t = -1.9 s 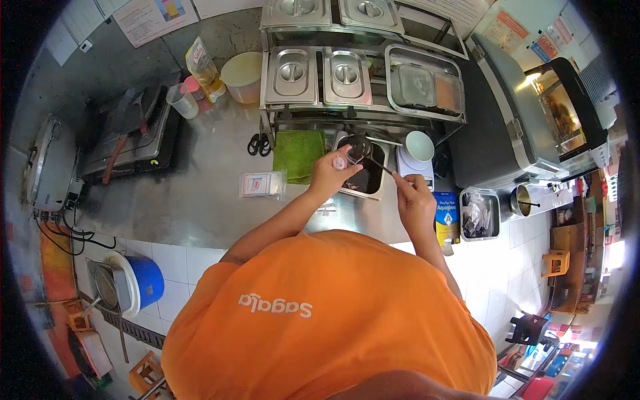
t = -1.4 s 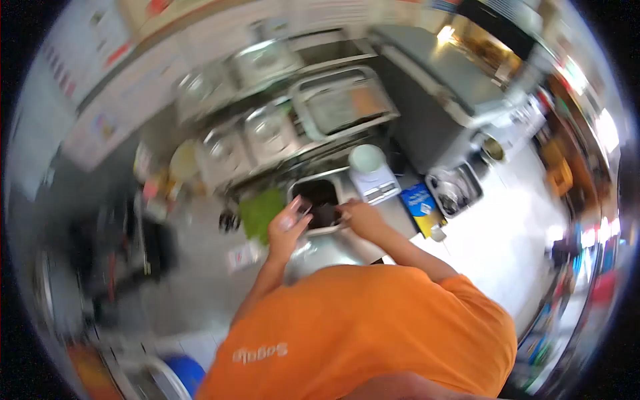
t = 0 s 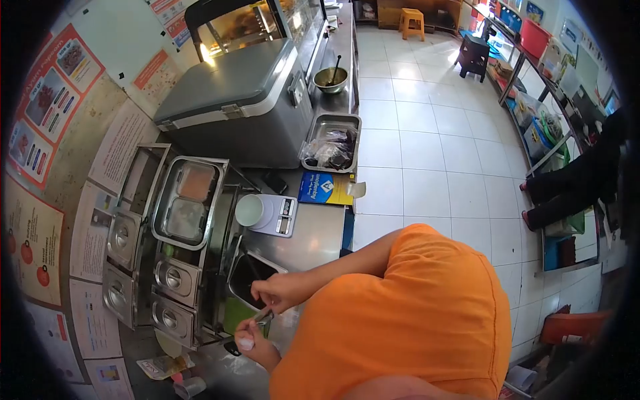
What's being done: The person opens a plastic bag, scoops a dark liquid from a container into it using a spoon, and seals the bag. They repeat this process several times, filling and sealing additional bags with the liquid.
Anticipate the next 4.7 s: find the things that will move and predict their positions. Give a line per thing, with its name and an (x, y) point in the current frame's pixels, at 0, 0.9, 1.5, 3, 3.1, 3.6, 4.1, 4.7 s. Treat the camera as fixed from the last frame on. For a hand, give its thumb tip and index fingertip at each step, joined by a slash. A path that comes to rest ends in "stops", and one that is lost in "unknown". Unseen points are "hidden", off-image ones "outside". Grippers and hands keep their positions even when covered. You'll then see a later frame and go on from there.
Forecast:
rolled bunch of small plastic bags: (246, 343) (248, 330) (260, 323) (258, 337) (261, 331) (264, 330) (277, 330) (251, 339)
small clear zip bag: (262, 315) (335, 129) hidden hidden hidden hidden hidden hidden
small clear zip bag: hidden hidden hidden (247, 302) (253, 314) (264, 316) (265, 313) (261, 330)
left hand: (253, 323)/(252, 333) (241, 331)/(240, 329) (258, 315)/(252, 304) (254, 324)/(257, 321) (265, 319)/(266, 317) (267, 325)/(264, 332) (285, 319)/(272, 326) (258, 324)/(259, 325)
right hand: (274, 311)/(260, 297) (338, 132)/(338, 130) (263, 313)/(258, 305) (261, 299)/(262, 294) (268, 319)/(268, 312) (274, 309)/(274, 305) (286, 312)/(271, 305) (254, 293)/(246, 292)

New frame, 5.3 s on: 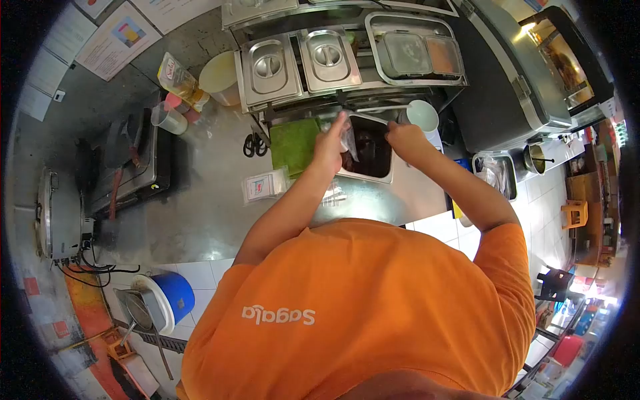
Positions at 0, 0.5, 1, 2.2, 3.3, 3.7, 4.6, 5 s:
black ladle spoon: (380, 138) (384, 167) (369, 164) (384, 133) (374, 140) (381, 161) stops
steel pan of dark liquid: (364, 148) (377, 148) (362, 145) (357, 148) stops
rolled bunch of small plastic bags: (328, 144) (352, 119) hidden (337, 149) (339, 148) (334, 151) (317, 190) (305, 180)
small clear zip bag: (349, 140) (370, 135) (343, 139) (349, 136) (348, 139) (346, 139) (352, 194) (351, 188)
left hand: (341, 115)/(344, 119) (370, 111)/(371, 115) (335, 111)/(339, 115) (357, 149)/(339, 153) (360, 147)/(344, 151) (354, 150)/(343, 130) (344, 193)/(327, 192) (335, 178)/(318, 182)
right hand: (396, 138)/(396, 138) (399, 171)/(398, 168) (391, 172)/(388, 169) (410, 162)/(407, 150) (409, 165)/(404, 156) (400, 169)/(396, 166) (361, 204)/(367, 195) (372, 201)/(379, 185)

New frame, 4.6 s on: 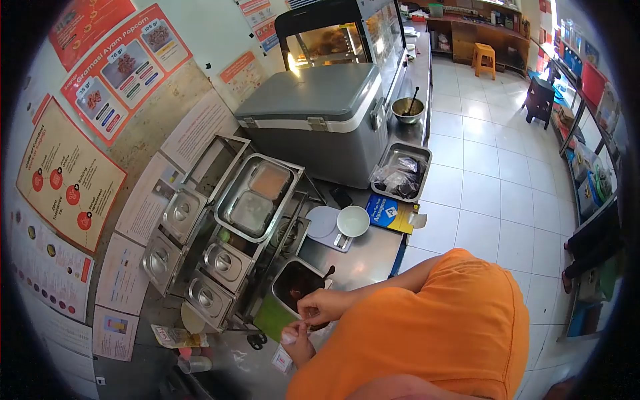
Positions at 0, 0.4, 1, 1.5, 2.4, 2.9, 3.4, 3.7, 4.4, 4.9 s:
rolled bunch of small plastic bags: (289, 338) (272, 341) (279, 330) (281, 329) (302, 330) (293, 324) (273, 337) (297, 327) (308, 325) (314, 331)
small clear zip bag: (305, 322) (297, 322) (351, 248) (399, 167) hidden hidden hidden hidden hidden hidden
small clear zip bag: hidden hidden hidden hidden hidden (307, 318) (300, 296) (305, 320) (304, 319) (311, 316)
left hand: (305, 324)/(296, 333) (287, 325)/(280, 336) (280, 324)/(277, 327) (273, 324)/(274, 321) (300, 326)/(295, 304) (294, 320)/(294, 309) (277, 329)/(283, 326) (306, 324)/(306, 327) (313, 327)/(308, 329) (324, 324)/(312, 328)
right hand: (310, 325)/(308, 317) (314, 316)/(307, 305) (357, 241)/(354, 237) (404, 169)/(403, 162) (312, 326)/(309, 321) (311, 312)/(308, 310) (305, 291)/(308, 289) (308, 322)/(311, 320) (314, 317)/(309, 316) (318, 320)/(308, 313)

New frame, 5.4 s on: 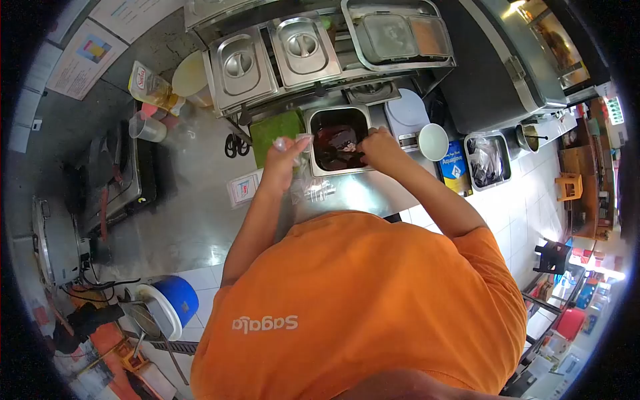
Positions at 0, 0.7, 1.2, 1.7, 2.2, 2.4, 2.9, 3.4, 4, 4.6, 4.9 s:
black ladle spoon: (353, 150) (375, 153) (365, 163) (367, 150) (371, 135) (368, 126) (368, 124) (362, 130) (352, 152) (368, 164) (368, 164)
steel pan of dark liquid: (339, 140) (364, 140) (363, 139) (345, 145) stops
rolled bunch of small plastic bags: (280, 145) (340, 117) (335, 118) (282, 133) (309, 156) (315, 150) (318, 147) (321, 146) (309, 163) (304, 179) (294, 183)
small clear zip bag: (302, 153) (359, 138) (356, 138) (305, 143) (325, 142) (329, 136) (332, 134) (333, 135) (327, 144) (346, 182) (338, 190)
left hand: (305, 141)/(292, 147) (370, 116)/(354, 124) (366, 115)/(354, 120) (304, 120)/(303, 128) (337, 154)/(315, 156) (343, 148)/(321, 151) (345, 145)/(326, 151) (344, 146)/(327, 147) (336, 155)/(319, 161) (332, 177)/(315, 178) (323, 175)/(307, 182)
right hand: (363, 156)/(364, 152) (392, 160)/(389, 156) (373, 170)/(373, 165) (388, 165)/(387, 163) (392, 157)/(392, 153) (395, 153)/(396, 146) (398, 152)/(399, 146) (391, 157)/(393, 155) (365, 173)/(364, 149) (366, 188)/(367, 181) (359, 193)/(359, 178)

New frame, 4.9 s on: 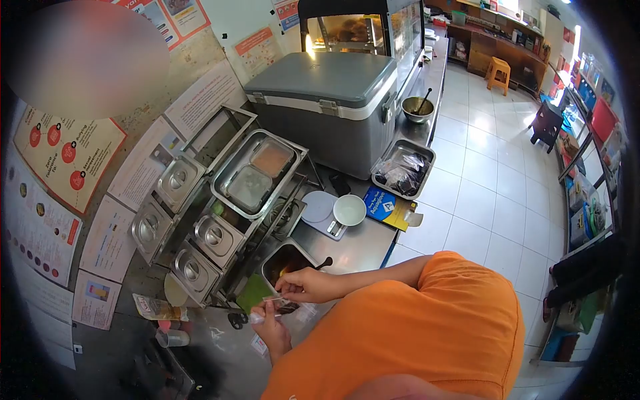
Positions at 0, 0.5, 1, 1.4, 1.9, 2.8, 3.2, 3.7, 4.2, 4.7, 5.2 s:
white paper cup: (349, 210) (349, 210) (349, 210) (346, 211) (328, 195) (324, 217) stops
rolled bunch of small plastic bags: (257, 318) (261, 323) (259, 322) (256, 323) (252, 319) (254, 311) (259, 325) (268, 321) (271, 328) (278, 314) (292, 311)
small clear zip bag: (283, 305) (284, 307) (292, 279) (348, 206) (331, 200) (325, 217) (329, 221) (329, 221) (329, 211) (408, 156) hidden
left hand: (271, 303)/(264, 313) (275, 307)/(268, 317) (260, 307)/(258, 311) (256, 312)/(256, 313) (252, 307)/(253, 312) (255, 298)/(255, 306) (257, 314)/(258, 318) (256, 317)/(260, 310) (253, 329)/(262, 311) (262, 306)/(273, 294) (278, 302)/(285, 287)
right hand: (287, 299)/(282, 291) (287, 305)/(282, 296) (303, 270)/(296, 262) (353, 198)/(353, 197) (330, 190)/(332, 189) (322, 206)/(324, 206) (334, 202)/(333, 198) (352, 225)/(353, 220) (333, 207)/(335, 203) (408, 157)/(410, 151) (296, 303)/(293, 298)

